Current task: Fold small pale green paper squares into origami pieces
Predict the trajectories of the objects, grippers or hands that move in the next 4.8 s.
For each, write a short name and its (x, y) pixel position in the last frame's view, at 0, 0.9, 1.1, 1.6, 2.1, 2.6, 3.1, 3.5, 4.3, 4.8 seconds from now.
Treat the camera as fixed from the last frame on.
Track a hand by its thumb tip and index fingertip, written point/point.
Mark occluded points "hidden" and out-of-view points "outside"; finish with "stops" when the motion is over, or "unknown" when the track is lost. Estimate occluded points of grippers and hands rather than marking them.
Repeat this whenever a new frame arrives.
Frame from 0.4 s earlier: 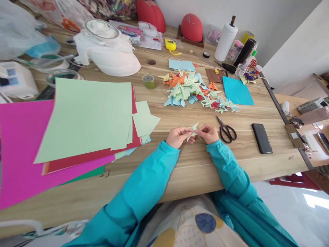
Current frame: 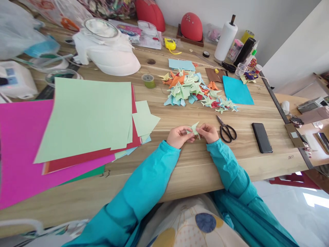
right hand: (196, 128)/(200, 132) (194, 134)/(196, 129) (193, 135)/(196, 128) (194, 133)/(197, 126) (193, 134)/(196, 126) (194, 134)/(197, 126) (195, 134)/(198, 127) (195, 135)/(196, 128) (194, 135)/(194, 128) (193, 135)/(193, 128)

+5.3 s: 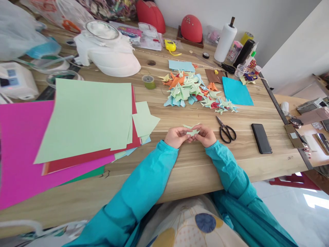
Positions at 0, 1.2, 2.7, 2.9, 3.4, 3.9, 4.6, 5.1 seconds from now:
pale green origami piece: (193, 131) (193, 127) stops

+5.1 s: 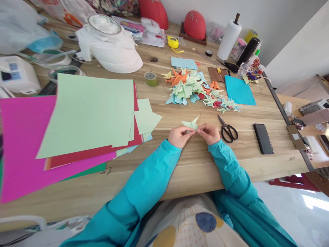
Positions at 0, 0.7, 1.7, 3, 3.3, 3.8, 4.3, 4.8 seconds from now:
right hand: (197, 131)/(197, 131) (196, 129)/(199, 130) (197, 129)/(199, 129) (196, 129)/(200, 129) (195, 130)/(199, 129) (195, 132)/(198, 125) stops

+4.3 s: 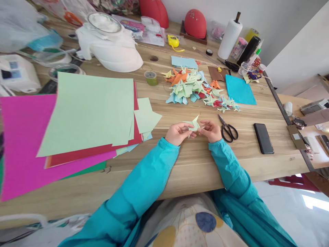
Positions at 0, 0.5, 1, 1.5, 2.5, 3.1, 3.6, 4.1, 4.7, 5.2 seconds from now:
left hand: (195, 133)/(194, 128) (196, 130)/(194, 129) (195, 133)/(195, 131) (196, 132)/(194, 129) (196, 131)/(194, 128) (196, 132)/(195, 130) (197, 134)/(194, 130) (197, 134)/(194, 128) (199, 139)/(198, 131) (198, 136)/(197, 126)
right hand: (198, 130)/(200, 123) (197, 130)/(199, 123) (195, 134)/(196, 126) (195, 133)/(196, 128) (192, 132)/(197, 138) (200, 125)/(198, 135) (195, 129)/(196, 131) (194, 129)/(197, 131) (194, 132)/(202, 134) (196, 129)/(200, 133)

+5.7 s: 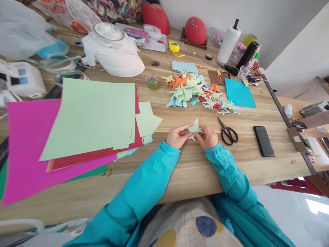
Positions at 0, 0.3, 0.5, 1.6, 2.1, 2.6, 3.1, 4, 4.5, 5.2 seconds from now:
left hand: (195, 134)/(194, 124) (194, 132)/(192, 123) (192, 130)/(192, 125) (189, 129)/(192, 128) (192, 132)/(195, 130) (196, 136)/(196, 130) (195, 133)/(195, 130) (194, 131)/(193, 128) (195, 132)/(193, 125) (195, 134)/(193, 127)
right hand: (194, 134)/(197, 128) (196, 136)/(193, 130) (197, 135)/(194, 132) (196, 133)/(198, 125) (196, 133)/(198, 131) (196, 133)/(198, 131) (195, 133)/(198, 131) (196, 131)/(195, 132) (196, 133)/(195, 135) (194, 137)/(194, 138)

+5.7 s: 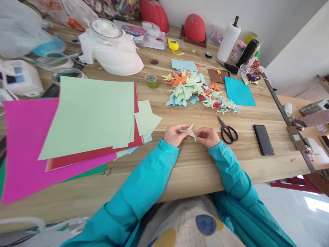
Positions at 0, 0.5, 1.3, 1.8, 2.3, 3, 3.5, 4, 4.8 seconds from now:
pale green origami piece: (190, 132) (191, 132) (191, 135) (189, 139) (194, 132) (194, 135) (195, 137) (195, 140) (195, 141)
left hand: (194, 131)/(192, 126) (194, 131)/(193, 126) (196, 133)/(193, 132) (195, 131)/(192, 135) (196, 135)/(194, 136) (196, 136)/(193, 137) (196, 138)/(194, 138) (196, 140)/(194, 141) (196, 140)/(194, 142)
right hand: (194, 139)/(193, 135) (193, 137)/(195, 137) (191, 139)/(196, 140) (190, 143)/(194, 143) (195, 135)/(197, 137) (196, 135)/(196, 141) (196, 136)/(196, 139) (195, 140)/(197, 142) (195, 141)/(197, 144)

